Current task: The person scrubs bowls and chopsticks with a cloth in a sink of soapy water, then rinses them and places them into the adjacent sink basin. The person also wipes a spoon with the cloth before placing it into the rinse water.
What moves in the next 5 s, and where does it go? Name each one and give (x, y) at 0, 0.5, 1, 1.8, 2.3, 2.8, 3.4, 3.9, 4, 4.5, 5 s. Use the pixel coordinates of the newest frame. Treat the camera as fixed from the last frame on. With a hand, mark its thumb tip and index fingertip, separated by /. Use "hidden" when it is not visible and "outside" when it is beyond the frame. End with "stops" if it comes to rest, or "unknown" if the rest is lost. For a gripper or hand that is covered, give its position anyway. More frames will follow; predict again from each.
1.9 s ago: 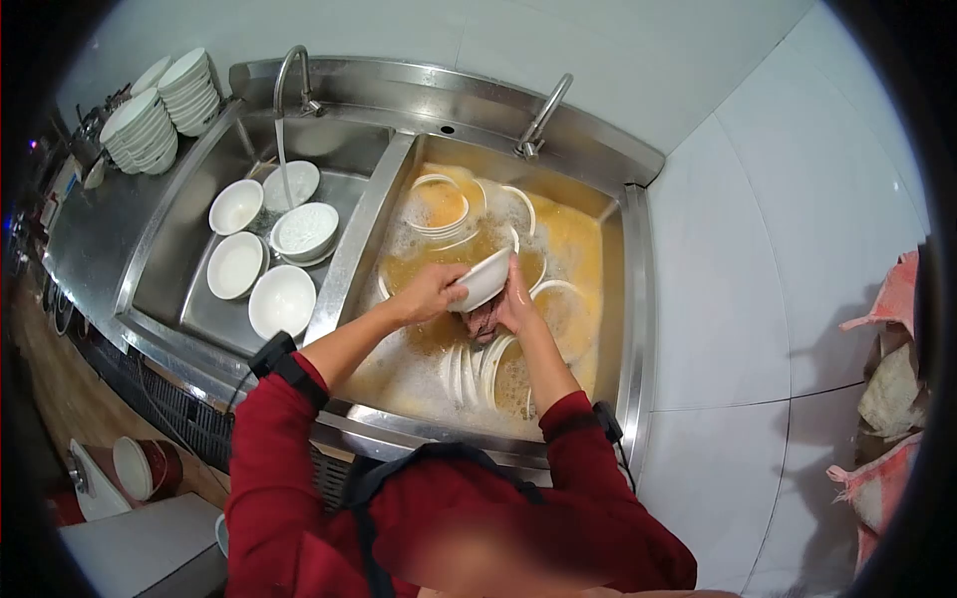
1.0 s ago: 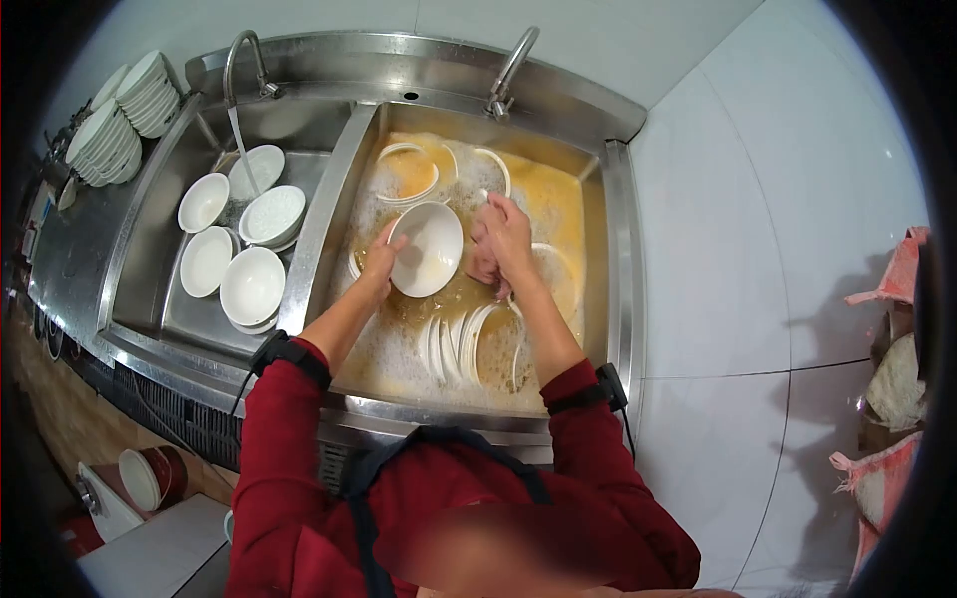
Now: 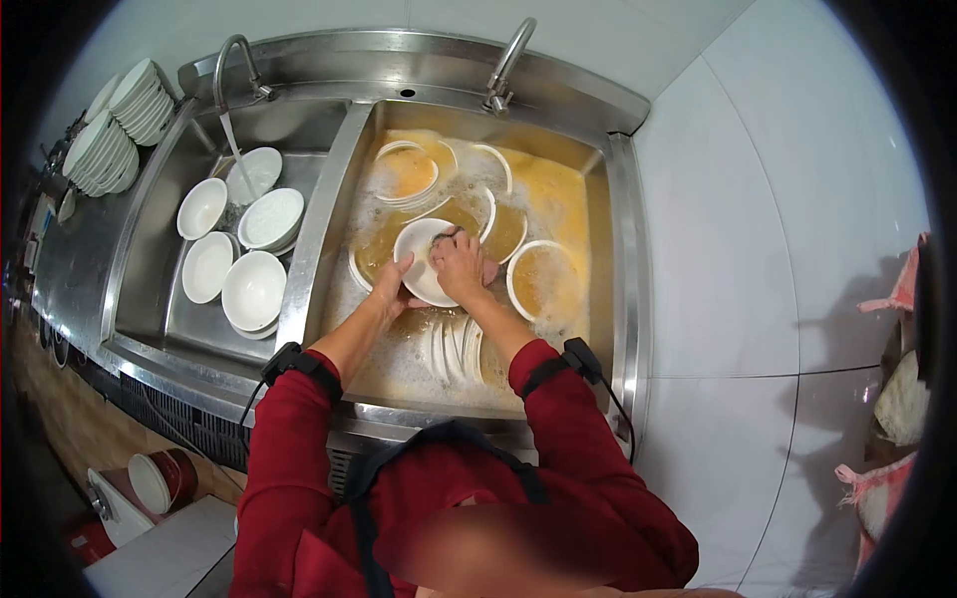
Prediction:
white ceramic bowl: (432, 262) (454, 285) (448, 289) (232, 229) (251, 294) stops
pink dishcloth: (471, 262) (460, 273) (456, 276) (479, 279) (440, 282) (403, 284) (417, 306) (459, 286) (456, 291) (436, 233) (432, 248)
left hand: (412, 254)/(422, 254) (421, 254)/(436, 270) (424, 266)/(436, 272) (208, 248)/(204, 213) (217, 300)/(214, 288) (371, 235)/(371, 221) (406, 245)/(406, 240) (424, 252)/(414, 241) (420, 245)/(413, 241) (408, 254)/(416, 256) (406, 234)/(413, 257)
right hand: (440, 259)/(440, 249) (427, 271)/(425, 257) (417, 268)/(418, 259) (474, 255)/(470, 262) (380, 283)/(385, 270) (379, 284)/(389, 276) (416, 311)/(422, 308) (433, 284)/(431, 277) (429, 283)/(423, 273) (427, 256)/(436, 228) (422, 275)/(421, 263)

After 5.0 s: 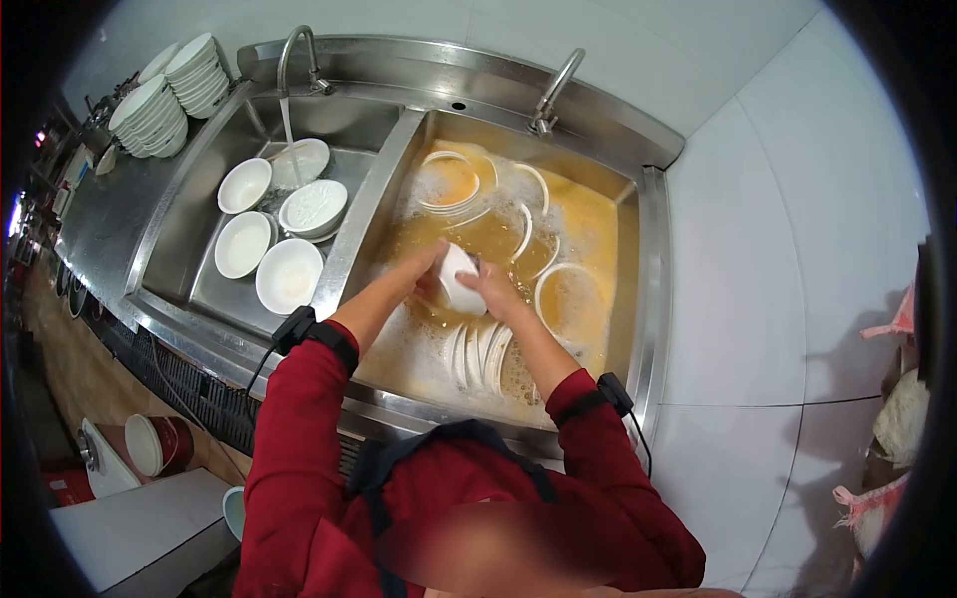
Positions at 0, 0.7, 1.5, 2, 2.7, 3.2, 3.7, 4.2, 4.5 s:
small white ceramic bowl: (461, 280) (433, 265) (450, 266) (442, 270) (296, 194) (294, 272) stops
white ceramic bowl: hidden hidden hidden hidden hidden (446, 272) (448, 270) (478, 276) (461, 265)
pink dishcloth: (467, 254) (459, 275) (464, 263) (453, 261) hidden hidden hidden hidden (460, 277)
left hand: (445, 238)/(448, 261) (427, 247)/(429, 247) (438, 257)/(444, 251) (438, 248)/(442, 251) (278, 179)/(286, 188) (307, 280)/(306, 278) (445, 248)/(437, 246) (432, 248)/(447, 255) (418, 227)/(445, 250)
right hand: (456, 278)/(455, 267) (459, 252)/(451, 254) (459, 235)/(456, 248) (451, 243)/(452, 247) (420, 308)/(432, 300) (444, 265)/(446, 266) (438, 276)/(440, 280) (440, 251)/(439, 248) (446, 302)/(444, 285)

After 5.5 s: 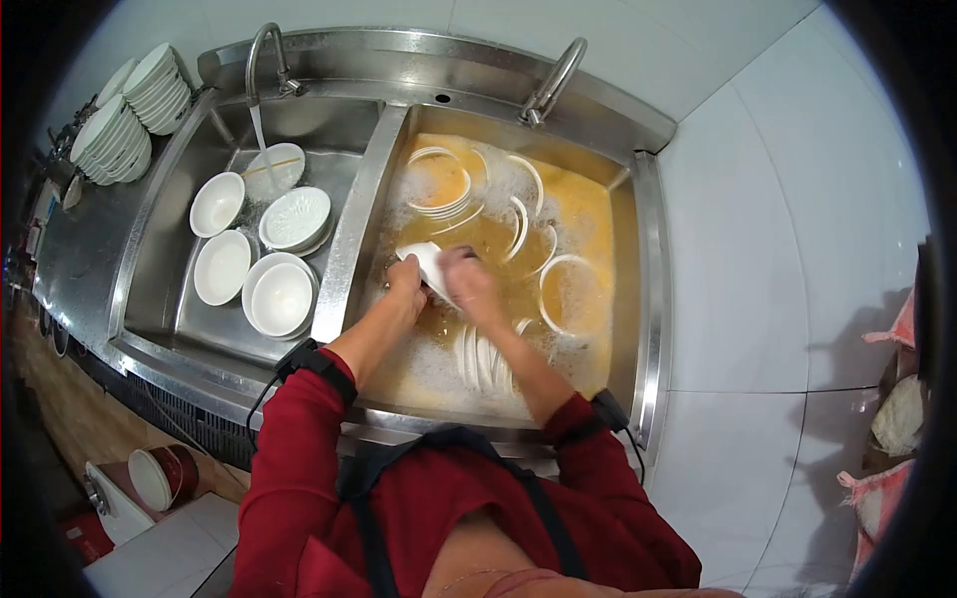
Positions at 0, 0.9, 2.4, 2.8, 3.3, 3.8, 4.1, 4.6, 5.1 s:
white ceramic bowl: (429, 272) (433, 289) (202, 301) stops
white ceramic bowl: (223, 266) (223, 266) (228, 250) (237, 245) (238, 242) (195, 214) (314, 219) (448, 264) (447, 288)
pink dishcloth: (458, 269) hidden hidden hidden hidden (466, 316) (475, 233) (469, 262) (459, 269)
left hand: (413, 252)/(422, 254) (436, 265)/(441, 260) (206, 263)/(201, 265) (217, 258)/(204, 258) (211, 254)/(209, 252) (166, 236)/(162, 218) (265, 240)/(276, 194) (417, 260)/(441, 221) (420, 274)/(441, 245)
right hand: (459, 271)/(453, 268) (465, 257)/(459, 259) (441, 286)/(447, 291) (444, 289)/(452, 296) (446, 294)/(458, 298) (449, 287)/(451, 286) (503, 203)/(482, 201) (465, 239)/(472, 227) (447, 254)/(459, 237)

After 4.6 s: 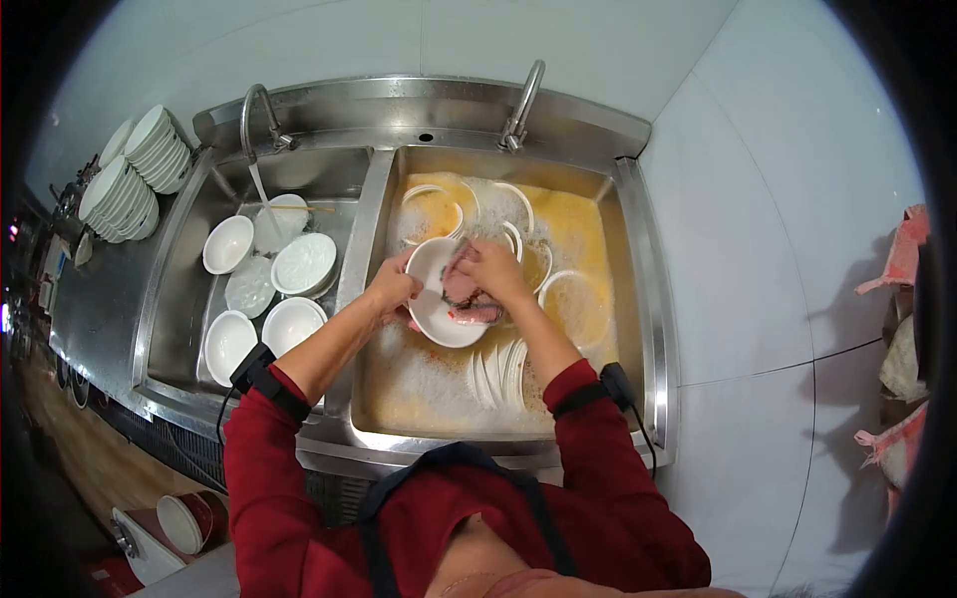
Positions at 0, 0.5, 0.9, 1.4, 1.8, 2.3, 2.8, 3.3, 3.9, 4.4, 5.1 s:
white ceramic bowl: (447, 293) (450, 316) (412, 269) (286, 262) (299, 261) stops
white ceramic bowl: hidden hidden hidden hidden hidden hidden (413, 300) (426, 312) (453, 302) (463, 314) (465, 318)
pink dishcloth: (467, 289) (458, 297) (477, 338) (448, 237) (441, 281) (457, 289) (443, 329) (436, 309) (477, 329) (494, 306) (502, 303)
left hand: (416, 292)/(434, 253) (421, 305)/(439, 276) (362, 276)/(366, 231) (266, 271)/(261, 259) (275, 271)/(263, 274) (427, 277)/(422, 272) (429, 284)/(407, 286) (422, 316)/(409, 277) (424, 289)/(432, 288) (449, 317)/(447, 305) (436, 299)/(454, 315)
right hand: (460, 268)/(465, 255) (445, 283)/(454, 267) (474, 312)/(475, 312) (442, 262)/(450, 242) (436, 280)/(438, 276) (437, 275)/(441, 269) (427, 304)/(421, 305) (442, 312)/(442, 314) (439, 338)/(427, 321) (467, 302)/(468, 290) (462, 289)/(467, 287)

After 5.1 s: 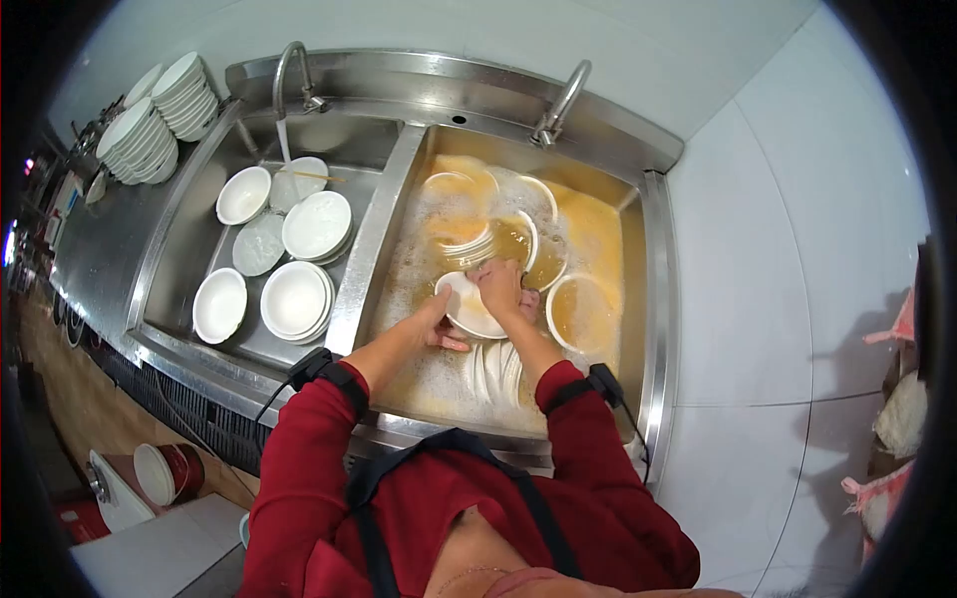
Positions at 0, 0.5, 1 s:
white ceramic bowl: (473, 305) (462, 306) (444, 306)
pink dishcloth: (511, 296) (504, 307) (495, 319)
left hand: (447, 281)/(462, 300) (442, 267)/(461, 292) (418, 268)/(431, 271)
right hand: (474, 275)/(479, 274) (462, 325)/(465, 306) (489, 286)/(493, 281)

